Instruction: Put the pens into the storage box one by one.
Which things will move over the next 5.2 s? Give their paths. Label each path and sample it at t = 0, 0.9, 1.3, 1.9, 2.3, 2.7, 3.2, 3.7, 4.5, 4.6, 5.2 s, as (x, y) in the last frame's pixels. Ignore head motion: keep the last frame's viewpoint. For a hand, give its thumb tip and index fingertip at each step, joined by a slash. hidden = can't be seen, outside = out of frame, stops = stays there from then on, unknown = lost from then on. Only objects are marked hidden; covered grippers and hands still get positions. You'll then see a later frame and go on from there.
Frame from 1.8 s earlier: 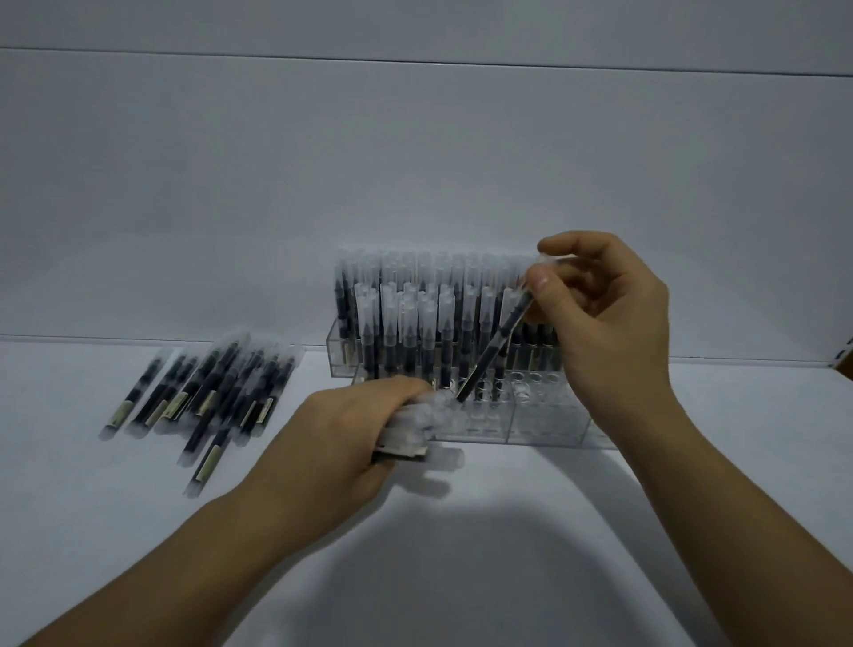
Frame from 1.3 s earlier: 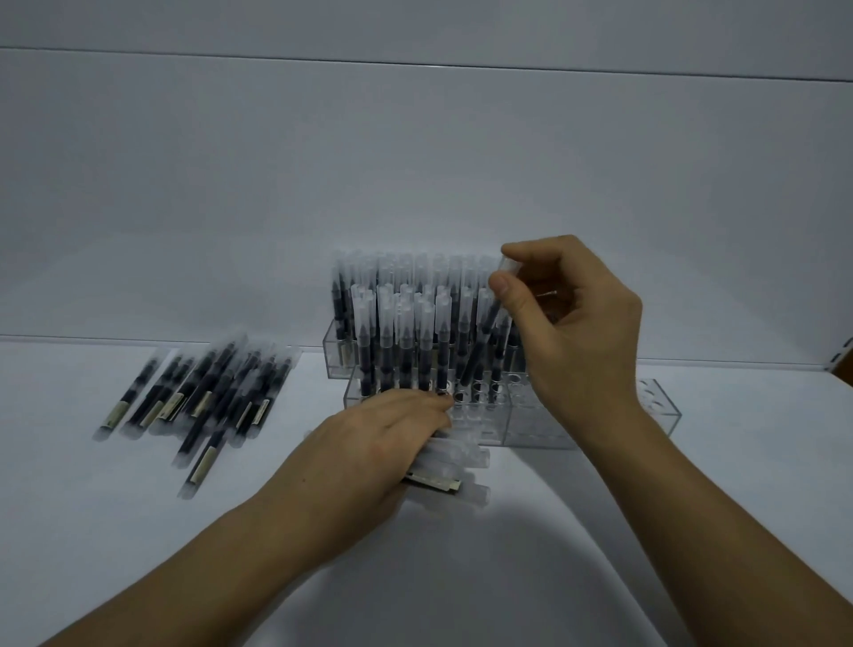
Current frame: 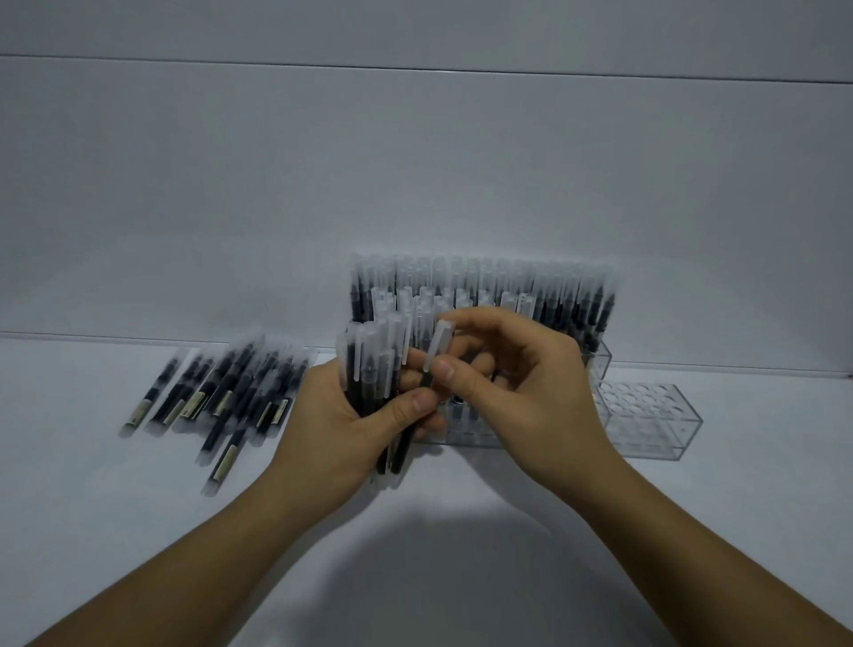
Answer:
bunch of black pens: (373, 387) (436, 462) (445, 468) (446, 466) (433, 453) (387, 401) (383, 407) (435, 463) (443, 466) (443, 467) (414, 434)
black pen with clear cap: (421, 394) (531, 320) (521, 332) (502, 360) hidden hidden hidden hidden hidden hidden hidden
black pen with clear cap: hidden hidden hidden hidden hidden hidden (435, 389) (556, 338) (538, 322) (537, 323) (521, 361)
left hand: (427, 395)/(433, 364) (410, 452)/(469, 418) (413, 466)/(473, 423) (416, 463)/(473, 424) (417, 449)/(470, 410) (431, 402)/(447, 378) (427, 399)/(457, 386) (415, 474)/(469, 418) (412, 485)/(469, 434) (413, 483)/(470, 432) (436, 429)/(442, 424)
right hand: (439, 366)/(441, 328) (551, 279)/(561, 255) (538, 285)/(547, 255) (509, 310)/(512, 281) (499, 325)/(507, 301) (445, 364)/(440, 330) (460, 343)/(464, 339) (541, 291)/(548, 282) (536, 296)/(563, 248) (535, 296)/(561, 251) (520, 316)/(534, 298)

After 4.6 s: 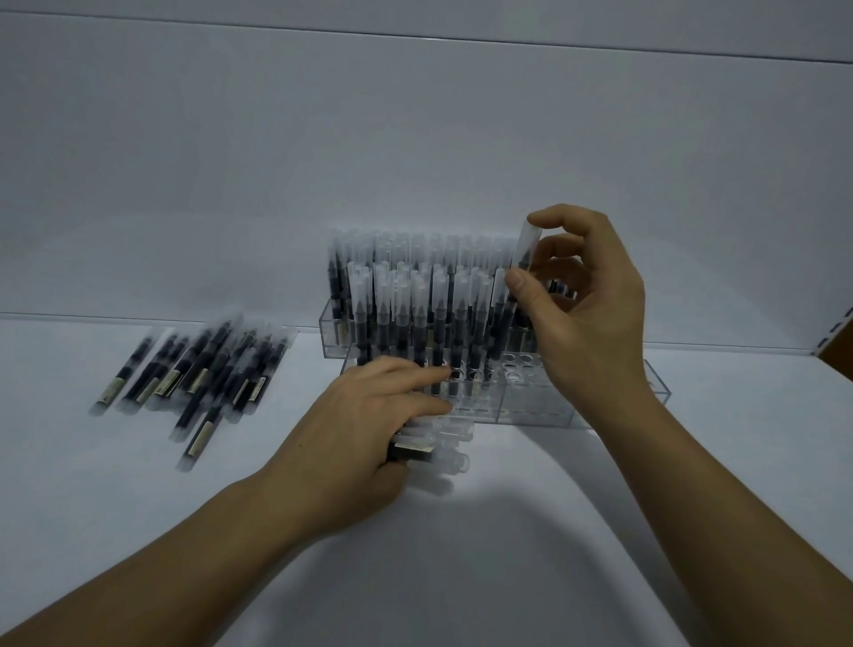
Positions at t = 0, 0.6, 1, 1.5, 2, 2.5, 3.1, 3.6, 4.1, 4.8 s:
bunch of black pens: (420, 440) (390, 407) (376, 391) (372, 396) (356, 364) (378, 412) (383, 411) (383, 411) (365, 383) (373, 399)
black pen with clear cap: (512, 296) (497, 335) hidden hidden hidden hidden hidden hidden hidden hidden
black pen with clear cap: hidden hidden (404, 377) (413, 411) (458, 342) (471, 309) (478, 307) hidden hidden hidden
black pen with clear cap: hidden hidden hidden hidden hidden hidden hidden hidden (393, 392) (485, 314)
left hand: (390, 456)/(447, 405) (412, 401)/(419, 398) (412, 391)/(443, 360) (416, 390)/(439, 369) (360, 363)/(400, 326) (340, 417)/(407, 377) (347, 415)/(414, 376) (354, 414)/(413, 374) (414, 383)/(444, 379) (361, 395)/(419, 355)
right hand: (510, 270)/(536, 224) (497, 290)/(510, 272) (484, 290)/(486, 274) (418, 348)/(413, 326) (484, 283)/(488, 257) (482, 263)/(510, 239) (465, 255)/(511, 223) (439, 283)/(440, 278) (421, 345)/(407, 317) (503, 253)/(525, 229)

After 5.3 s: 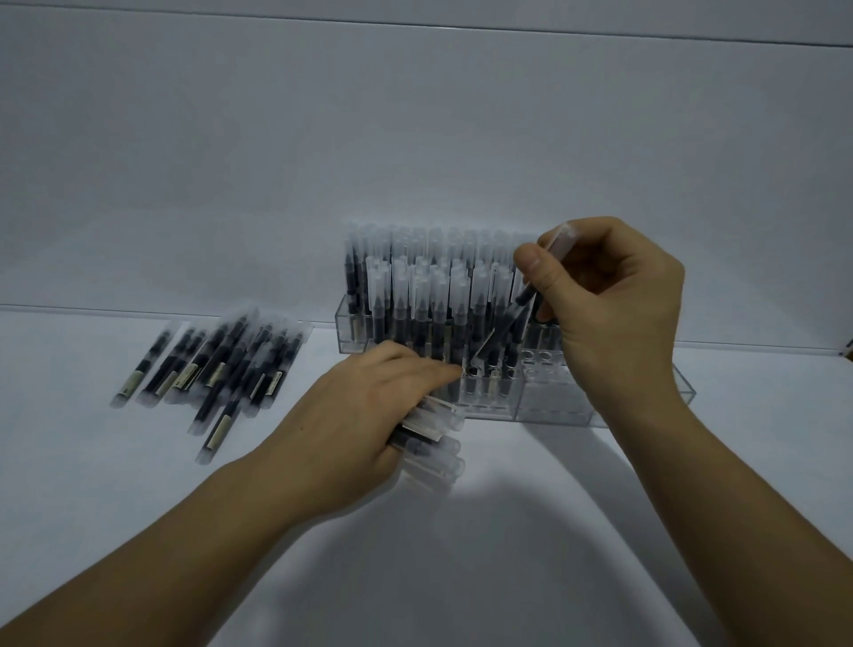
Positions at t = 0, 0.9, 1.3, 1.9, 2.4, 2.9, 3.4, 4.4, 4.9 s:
bunch of black pens: (418, 434) (416, 430) (392, 393) (372, 394) (368, 400) (426, 457) (429, 456) (395, 419) (379, 390)
black pen with clear cap: hidden hidden hidden (403, 397) (499, 313) (527, 302) (524, 306) hidden hidden
left hand: (382, 426)/(453, 369) (387, 428)/(454, 365) (415, 369)/(455, 362) (424, 425)/(444, 413) (397, 388)/(456, 358) (412, 440)/(473, 389) (418, 448)/(471, 397) (415, 398)/(462, 379) (424, 420)/(413, 417)
right hand: (522, 252)/(543, 255) (458, 284)/(490, 260) (482, 281)/(497, 278) (417, 360)/(413, 340) (532, 263)/(558, 278) (524, 257)/(556, 212) (513, 263)/(563, 220) (481, 293)/(512, 256) (416, 351)/(404, 311)

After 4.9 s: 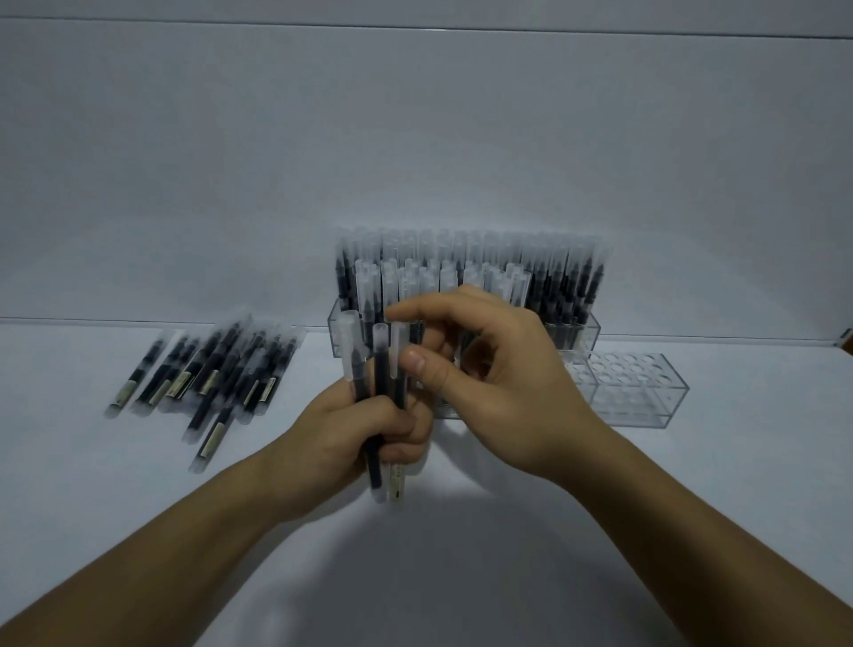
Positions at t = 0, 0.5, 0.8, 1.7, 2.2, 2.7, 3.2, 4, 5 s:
bunch of black pens: (369, 394) (348, 375) (409, 435) (429, 430) (412, 418) hidden hidden hidden hidden
black pen with clear cap: (399, 407) (451, 352) (530, 304) (504, 331) (480, 343) hidden hidden hidden hidden
black pen with clear cap: hidden hidden hidden hidden hidden (423, 384) (473, 360) (529, 286) hidden
black pen with clear cap: hidden hidden hidden hidden hidden (382, 407) (365, 371) (444, 458) (438, 430)
clear plastic pen storage box: (518, 384) (518, 384) (518, 384) (502, 386) (490, 385) stops
left hand: (414, 423)/(404, 420) (394, 453)/(385, 415) (411, 419)/(456, 382) (418, 428)/(449, 381) (401, 410)/(432, 382) (427, 441)/(438, 425) (407, 363)/(440, 357) (451, 434)/(469, 389) (438, 421)/(452, 381)
right hand: (405, 354)/(393, 314) (461, 294)/(486, 256) (540, 233)/(578, 219) (508, 276)/(521, 259) (483, 299)/(486, 277) (429, 360)/(428, 330) (476, 357)/(476, 344) (516, 295)/(528, 292) (512, 295)/(522, 293)

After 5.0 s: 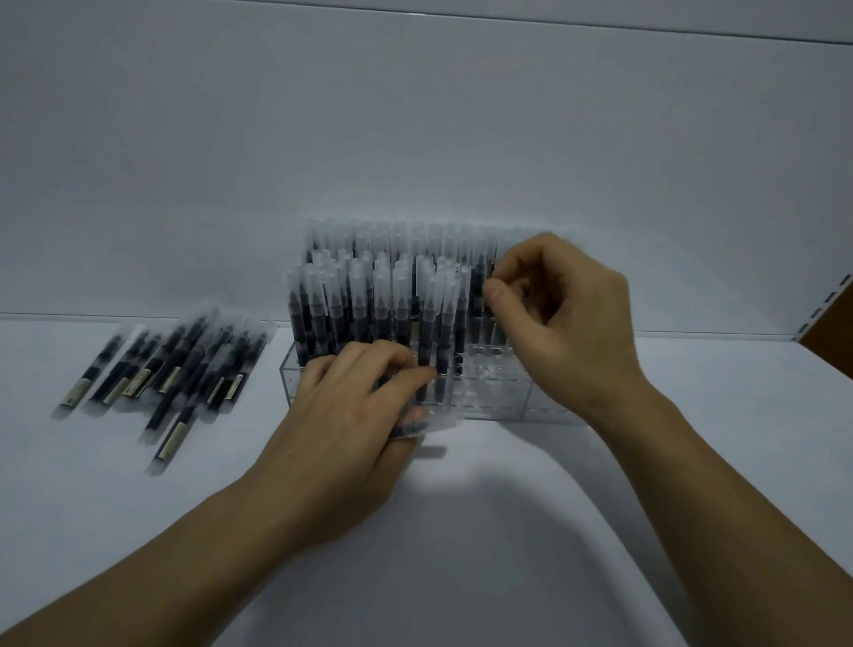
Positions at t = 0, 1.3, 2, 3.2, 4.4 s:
black pen with clear cap: (411, 427) (515, 293) (474, 313) hidden hidden
large bunch of black pens: (163, 372) (163, 372) (163, 372) (169, 362) (149, 336)
left hand: (410, 417)/(425, 376) (411, 430)/(426, 375) (410, 432)/(427, 378) (206, 376)/(210, 360) (182, 344)/(168, 337)
right hand: (485, 289)/(495, 287) (551, 252)/(532, 207) (493, 281)/(478, 244) (364, 395)/(352, 391) (366, 441)/(356, 443)

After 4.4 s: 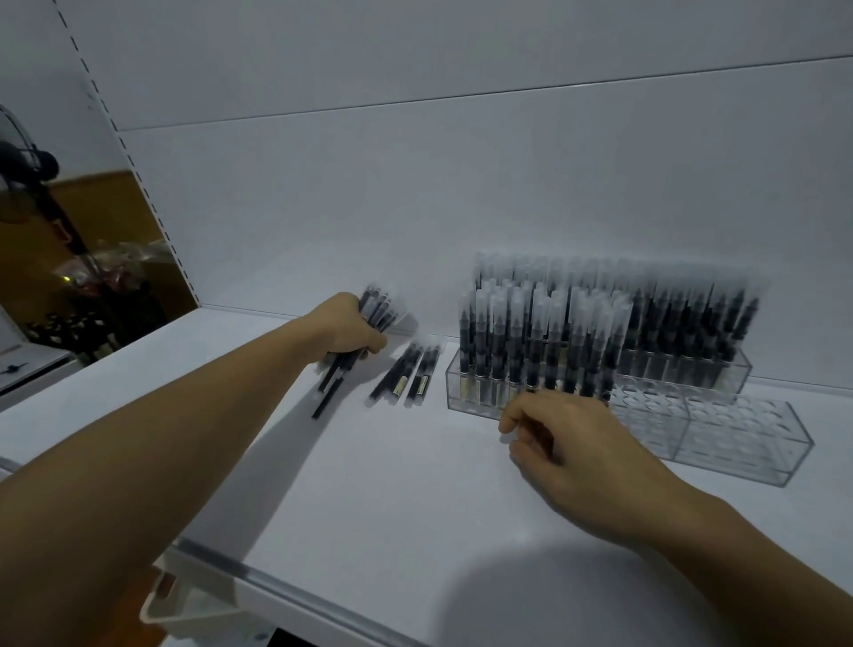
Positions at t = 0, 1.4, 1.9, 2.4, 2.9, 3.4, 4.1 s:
large bunch of black pens: (357, 336) (522, 311) (543, 367) (613, 450) (606, 464) (606, 456) (543, 363)
black pen with clear cap: hidden (672, 351) (689, 315) (696, 312) (677, 316) (641, 351) hidden
left hand: (375, 345)/(367, 339) (563, 308)/(539, 306) (572, 395)/(565, 382) (584, 457)/(599, 447) (561, 463)/(586, 443) (568, 478)/(591, 438) (594, 386)/(592, 359)
right hand: (512, 442)/(503, 441) (667, 360)/(641, 334) (697, 301)/(701, 253) (712, 281)/(753, 241) (663, 291)/(726, 244) (644, 306)/(664, 269) (595, 346)/(591, 333)

